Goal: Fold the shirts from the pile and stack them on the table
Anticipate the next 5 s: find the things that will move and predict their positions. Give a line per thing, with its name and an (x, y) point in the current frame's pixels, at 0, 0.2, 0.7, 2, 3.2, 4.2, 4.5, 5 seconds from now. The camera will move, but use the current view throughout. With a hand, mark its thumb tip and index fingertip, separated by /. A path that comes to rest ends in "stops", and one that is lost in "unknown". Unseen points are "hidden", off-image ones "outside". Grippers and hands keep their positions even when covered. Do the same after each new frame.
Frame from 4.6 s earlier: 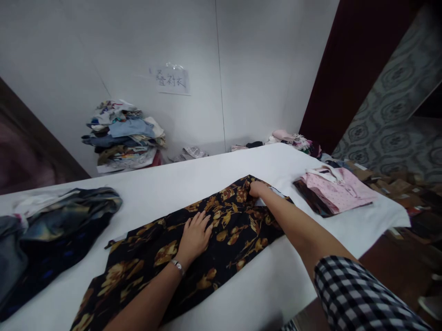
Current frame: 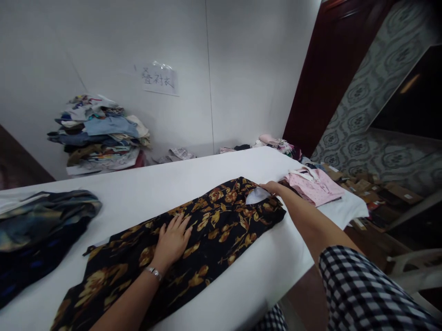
black and gold floral shirt: (180, 253) (180, 253) (179, 248) (178, 252) (186, 250) (207, 241) (206, 242) (191, 252)
left hand: (189, 228)/(189, 218) (189, 228)/(189, 218) (189, 228)/(190, 218) (189, 228)/(190, 218) (188, 226)/(190, 221) (151, 234)/(153, 231) (144, 233)/(144, 235) (169, 234)/(167, 223)

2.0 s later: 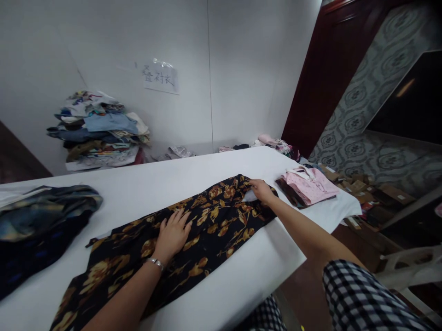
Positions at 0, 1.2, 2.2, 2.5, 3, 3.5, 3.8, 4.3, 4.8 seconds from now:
black and gold floral shirt: (178, 246) (185, 245) (206, 236) (205, 237) (190, 246) (188, 245) (187, 246) (180, 246) (183, 243)
left hand: (189, 222)/(189, 213) (188, 221)/(190, 216) (152, 228)/(153, 225) (145, 226)/(145, 229) (169, 228)/(167, 218) (167, 219)/(167, 214) (170, 220)/(169, 212) (179, 227)/(180, 217) (225, 201)/(224, 192)
right hand: (253, 187)/(248, 183) (237, 184)/(238, 181) (235, 183)/(233, 184) (237, 185)/(235, 186) (236, 188)/(236, 190) (234, 188)/(236, 190) (234, 189)/(234, 189) (246, 179)/(244, 176) (252, 187)/(248, 185)

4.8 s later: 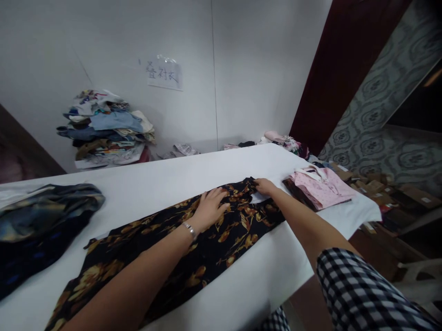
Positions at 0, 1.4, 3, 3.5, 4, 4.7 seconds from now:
black and gold floral shirt: (183, 246) (199, 242) (217, 233) (220, 232) (239, 223) (228, 228)
left hand: (226, 203)/(226, 193) (247, 201)/(247, 196) (124, 254)/(122, 253) unknown
right hand: (256, 188)/(252, 185) (252, 190)/(249, 185) (172, 261)/(174, 242) (166, 268)/(168, 245) (215, 212)/(213, 206) (213, 221)/(212, 212)

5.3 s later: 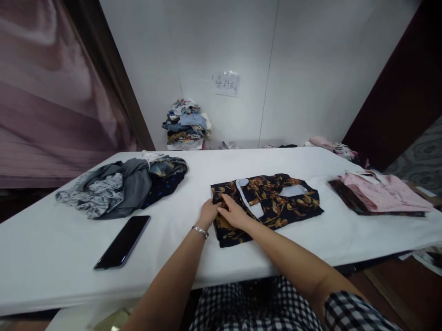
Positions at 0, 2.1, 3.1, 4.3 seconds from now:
black and gold floral shirt: (264, 205) (258, 208) (243, 210) (262, 204)
left hand: (221, 203)/(220, 202) (223, 203)/(222, 200) (205, 201)/(204, 198) (233, 197)/(229, 193)
right hand: (221, 209)/(222, 194) (242, 176)/(242, 176) (218, 211)/(220, 197) (262, 206)/(263, 188)

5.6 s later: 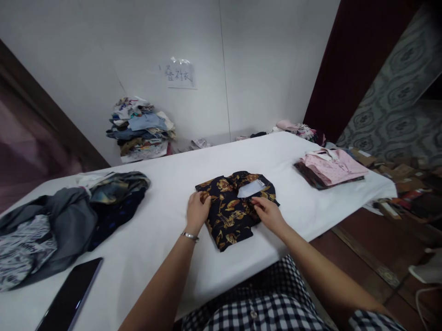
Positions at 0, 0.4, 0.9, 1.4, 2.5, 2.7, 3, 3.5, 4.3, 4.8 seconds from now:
black and gold floral shirt: (235, 205) (233, 207) (234, 207) (233, 208) (235, 207) (236, 207) (235, 207) (225, 217) stops
left hand: (209, 197)/(204, 192) (222, 205)/(219, 198) (222, 205)/(219, 198) (220, 205)/(219, 198) (215, 199)/(215, 195) (210, 188)/(207, 183) (215, 187)/(211, 185) (190, 218)/(190, 228) (195, 203)/(186, 199) (207, 199)/(200, 196)
right hand: (255, 207)/(249, 200) (242, 193)/(231, 190) (250, 192)/(240, 190) (236, 189)/(234, 190) (252, 227)/(249, 223) (255, 231)/(257, 227) (249, 226)/(251, 229) (251, 213)/(255, 215) (254, 208)/(263, 195) (249, 212)/(259, 194)

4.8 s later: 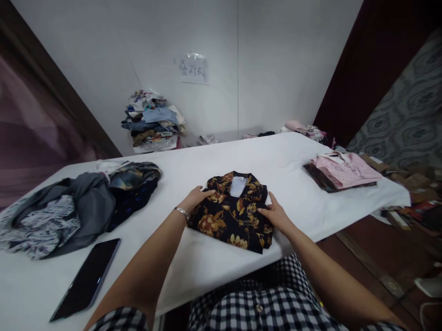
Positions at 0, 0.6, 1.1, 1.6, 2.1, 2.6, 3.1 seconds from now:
black and gold floral shirt: (231, 211) (229, 152) (232, 194) stops
left hand: (218, 192)/(210, 189) (208, 156)/(202, 142) (214, 210)/(210, 198) (214, 197)/(212, 195) (215, 186)/(213, 190) (212, 183)/(209, 182) (231, 198)/(228, 188)
right hand: (257, 208)/(268, 191) (255, 157)/(265, 134) (260, 203)/(259, 182) unknown

